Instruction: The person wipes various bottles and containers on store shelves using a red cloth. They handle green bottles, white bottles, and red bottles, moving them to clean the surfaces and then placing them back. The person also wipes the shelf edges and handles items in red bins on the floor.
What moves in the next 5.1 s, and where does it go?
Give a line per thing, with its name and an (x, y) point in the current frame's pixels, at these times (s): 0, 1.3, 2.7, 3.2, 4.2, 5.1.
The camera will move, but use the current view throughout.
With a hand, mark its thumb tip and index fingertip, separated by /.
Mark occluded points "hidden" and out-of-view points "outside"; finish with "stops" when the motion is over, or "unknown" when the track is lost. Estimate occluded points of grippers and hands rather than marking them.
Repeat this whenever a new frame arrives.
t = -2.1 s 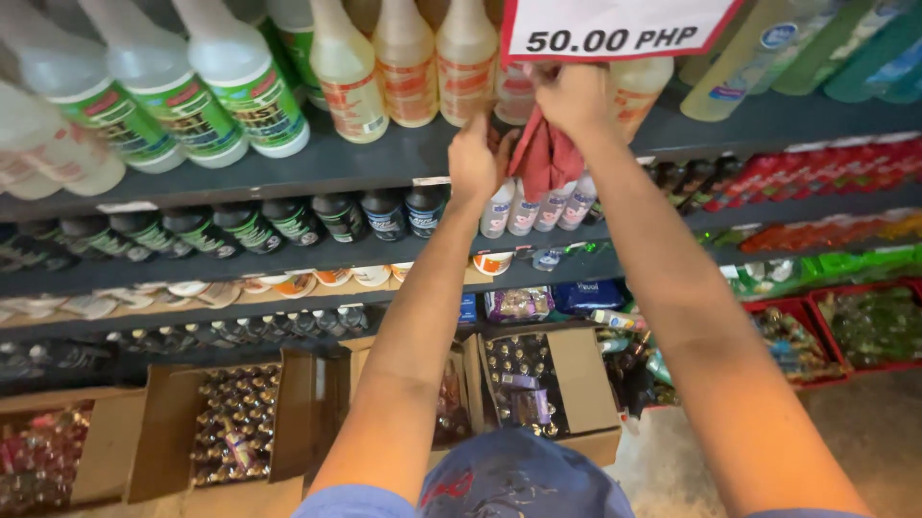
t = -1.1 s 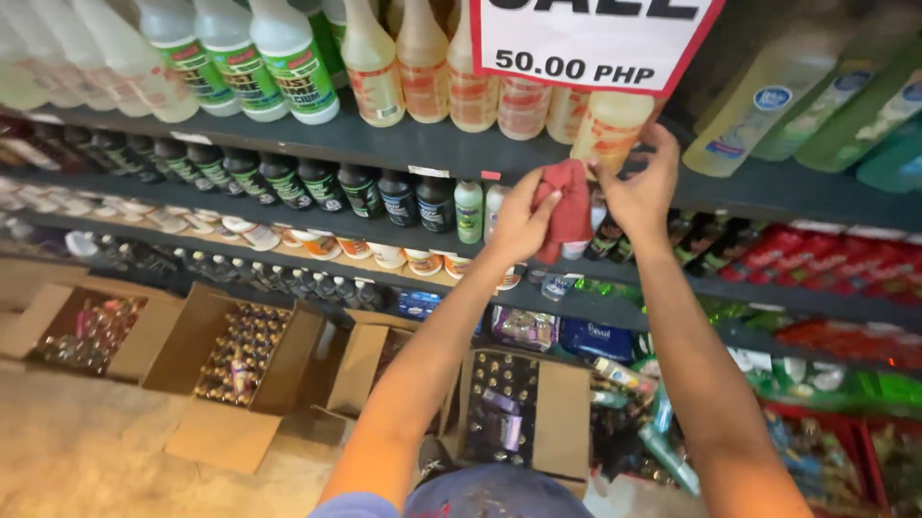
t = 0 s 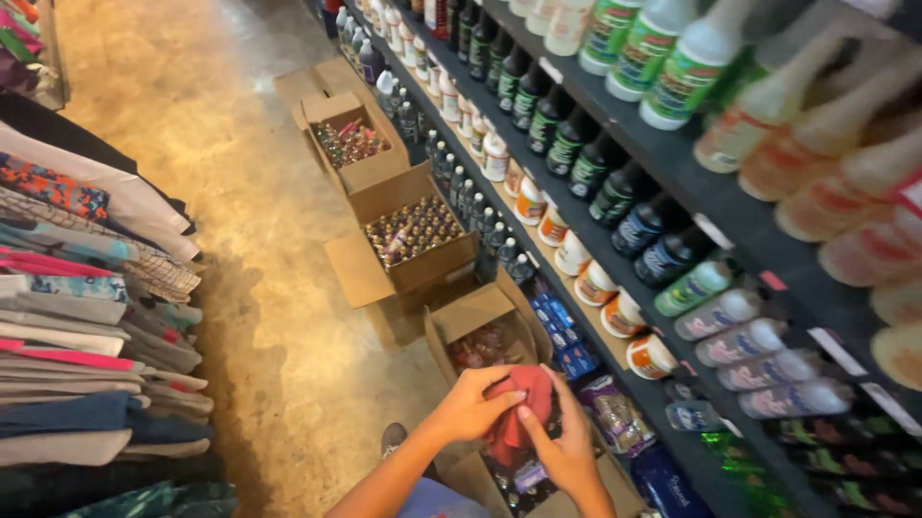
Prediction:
red cloth: (520, 406) (241, 166) outside outside outside outside
left hand: (514, 399)/(526, 384) (198, 156)/(211, 157) outside outside outside outside
right hand: (525, 415)/(544, 370) (259, 178)/(263, 166) outside outside outside outside

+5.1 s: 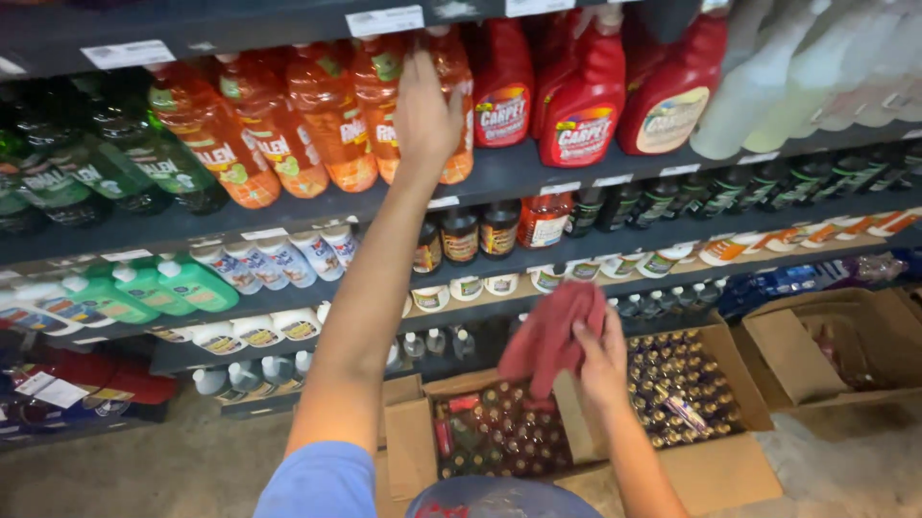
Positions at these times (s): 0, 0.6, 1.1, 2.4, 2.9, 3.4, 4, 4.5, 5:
red cloth: (553, 334) (610, 195) (614, 206) (614, 181) (654, 223) (737, 174) (718, 193) (660, 169) (644, 181)
red carpet cleaner spray bottle with cream label: (674, 95) (674, 95) (674, 95) (674, 95) (674, 95) (726, 98) (770, 93) (846, 76) (846, 76)
red carpet cleaner spray bottle with red label: hidden hidden (626, 80) (626, 80) (626, 80) (626, 80) (626, 80) (626, 80) (649, 81)
left hand: (461, 88)/(424, 47) (572, 190)/(548, 142) (586, 167)/(544, 135) (563, 214)/(558, 159) (660, 214)/(668, 145) (698, 185)/(682, 127) (687, 192)/(667, 132) (654, 162)/(651, 151) (638, 166)/(633, 160)
right hand: (579, 329)/(587, 296) (600, 144)/(645, 102) (593, 157)/(610, 128) (565, 158)/(573, 140) (690, 152)/(683, 144) (745, 142)/(749, 140) (721, 156)/(729, 156) (670, 100)/(666, 95) (628, 91)/(672, 52)

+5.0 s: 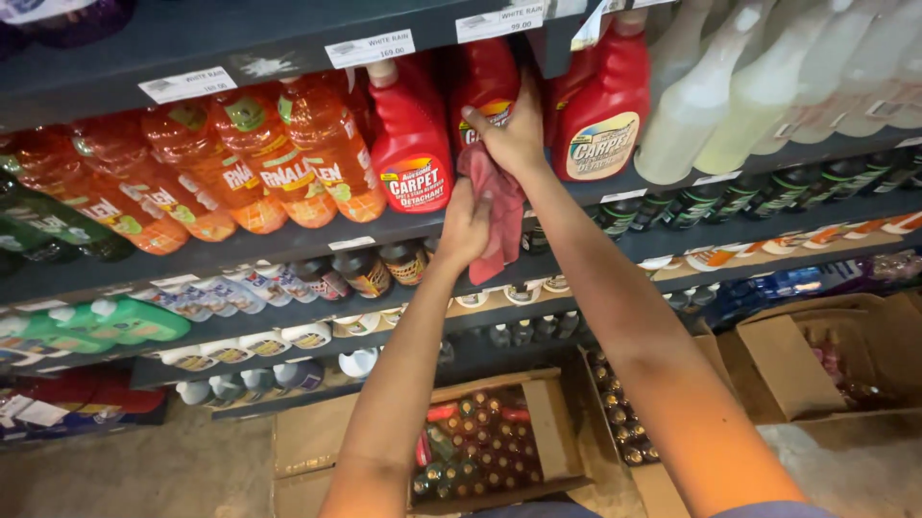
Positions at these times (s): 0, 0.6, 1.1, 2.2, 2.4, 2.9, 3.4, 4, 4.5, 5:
red cloth: (496, 213) (495, 214) (503, 219) (512, 231) (522, 224) (527, 314) (611, 468) outside outside outside
red carpet cleaner spray bottle with red label: (409, 148) (409, 148) (404, 148) (511, 119) (526, 114) (579, 125) (579, 125) hidden hidden hidden
left hand: (486, 197)/(484, 189) (488, 201)/(487, 192) (465, 227)/(469, 196) (505, 211)/(505, 193) (508, 212)/(510, 185) (528, 302)/(536, 283) (602, 453)/(606, 449) outside outside outside
right hand: (471, 112)/(517, 64) (464, 102)/(518, 75) (397, 174)/(437, 117) (514, 149)/(553, 91) (523, 146)/(568, 96) (529, 312)/(534, 282) (637, 467)/(647, 449) outside outside outside

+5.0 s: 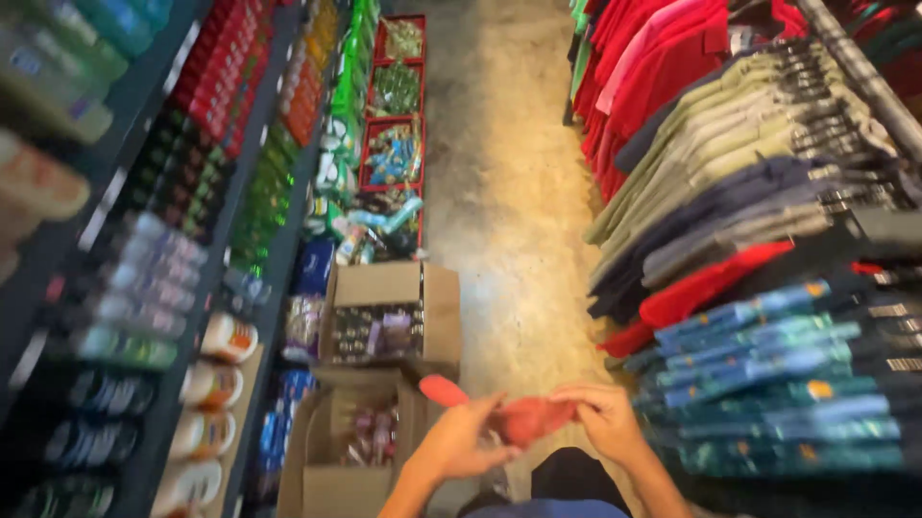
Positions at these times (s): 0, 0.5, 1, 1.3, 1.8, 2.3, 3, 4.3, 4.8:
red cloth: (521, 417) (558, 191) (507, 83) (473, 16) outside outside outside outside outside
left hand: (510, 448)/(503, 395) (534, 178)/(539, 184) (498, 70)/(505, 72) (461, 3)/outside outside outside outside outside outside
right hand: (577, 408)/(555, 401) (570, 175)/(548, 166) (517, 61)/(499, 57) (497, 13)/(482, 7) outside outside outside outside outside

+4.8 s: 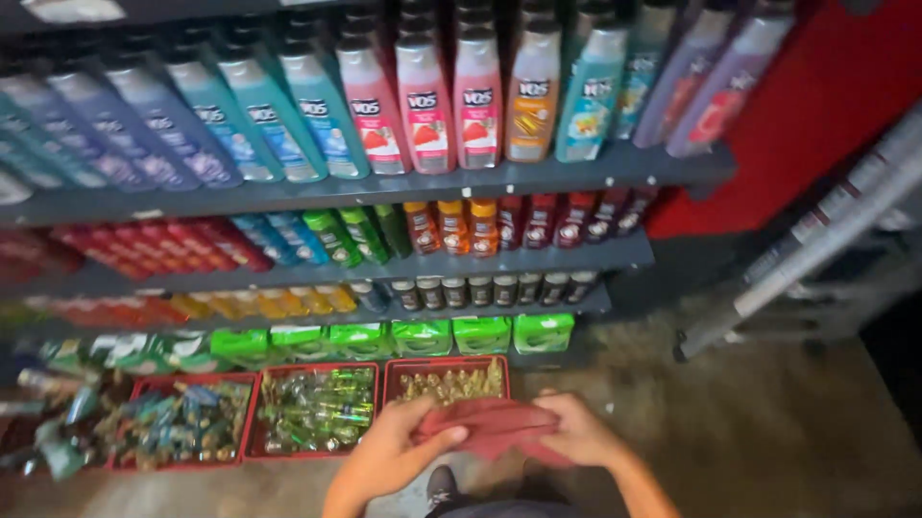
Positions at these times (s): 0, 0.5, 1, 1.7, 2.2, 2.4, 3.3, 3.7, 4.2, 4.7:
red cloth: (490, 427) (567, 351) (522, 340) (522, 336) (523, 338) (518, 324) (525, 379) (530, 388) (483, 398) (423, 399)
left hand: (458, 435)/(430, 446) (475, 376)/(491, 365) (427, 369)/(436, 360) (438, 345)/(441, 343) (448, 362)/(431, 323) (438, 365)/(433, 341) (522, 388)/(529, 390) (527, 405)/(491, 378) (479, 400)/(476, 395) (418, 408)/(406, 396)
right hand: (536, 440)/(538, 428) (600, 326)/(558, 331) (600, 298)/(580, 299) (618, 303)/(614, 302) (609, 302)/(611, 294) (612, 290)/(608, 284) (530, 421)/(528, 362) (542, 393)/(532, 370) (511, 363)/(508, 349) (442, 409)/(445, 358)

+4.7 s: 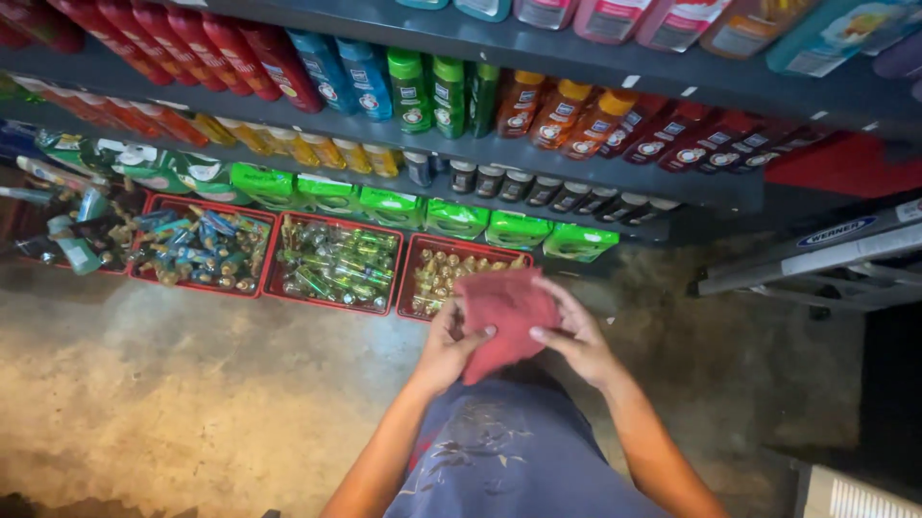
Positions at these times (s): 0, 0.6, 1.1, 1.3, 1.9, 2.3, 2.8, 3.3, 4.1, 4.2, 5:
red cloth: (504, 319) (536, 323) (585, 327) (631, 337) (672, 306) (670, 272) (667, 267) (678, 268) (785, 232) (782, 233) (695, 289)
teal VO5 shampoo bottle: (836, 35) (836, 35) (836, 35) (836, 35) (836, 35) (836, 35) (836, 35) outside (746, 89) (723, 153) (658, 194)
left hand: (498, 329)/(483, 308) (516, 348)/(508, 332) (554, 336)/(549, 321) (600, 343)/(592, 323) (676, 294)/(671, 280) (667, 254)/(654, 255) (675, 216)/(659, 212) outside (921, 94)/outside (891, 145)/(913, 37) (815, 135)/(790, 79)
right hand: (526, 338)/(538, 280) (546, 347)/(542, 321) (600, 347)/(608, 334) (633, 349)/(637, 327) (680, 302)/(660, 292) (696, 270)/(680, 260) (689, 269)/(689, 257) (694, 278)/(691, 266) (769, 256)/(797, 239) (746, 254)/(790, 224) (701, 293)/(739, 232)

